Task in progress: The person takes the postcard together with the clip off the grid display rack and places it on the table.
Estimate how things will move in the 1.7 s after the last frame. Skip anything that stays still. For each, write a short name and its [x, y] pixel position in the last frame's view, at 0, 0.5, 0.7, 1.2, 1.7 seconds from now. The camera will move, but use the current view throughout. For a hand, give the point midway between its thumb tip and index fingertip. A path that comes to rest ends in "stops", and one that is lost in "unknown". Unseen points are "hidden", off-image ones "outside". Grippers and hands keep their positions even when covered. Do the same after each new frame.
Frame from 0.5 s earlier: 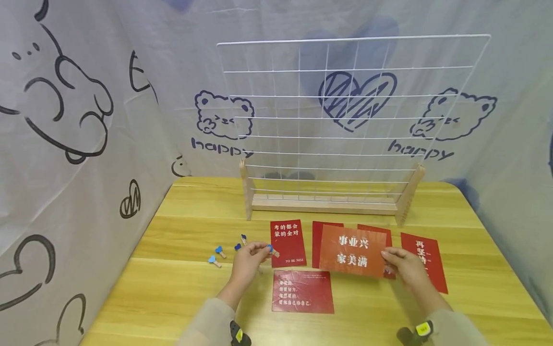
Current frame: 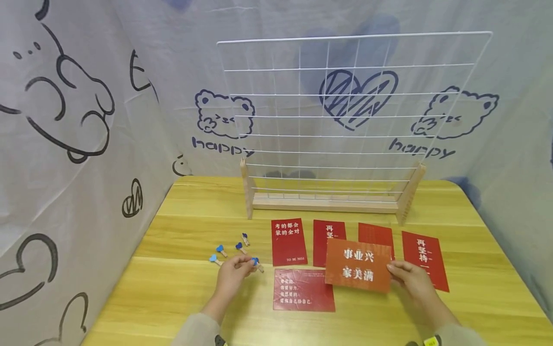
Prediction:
orange-red postcard with two rows of white characters: [359, 265] [369, 280] [372, 285] [374, 291] [377, 300]
small wooden clip with blue heart: [257, 262] [245, 276] [244, 281] stops
left hand: [253, 256] [243, 269] [242, 273] stops
right hand: [378, 260] [388, 275] [389, 278] [392, 284] [393, 290]

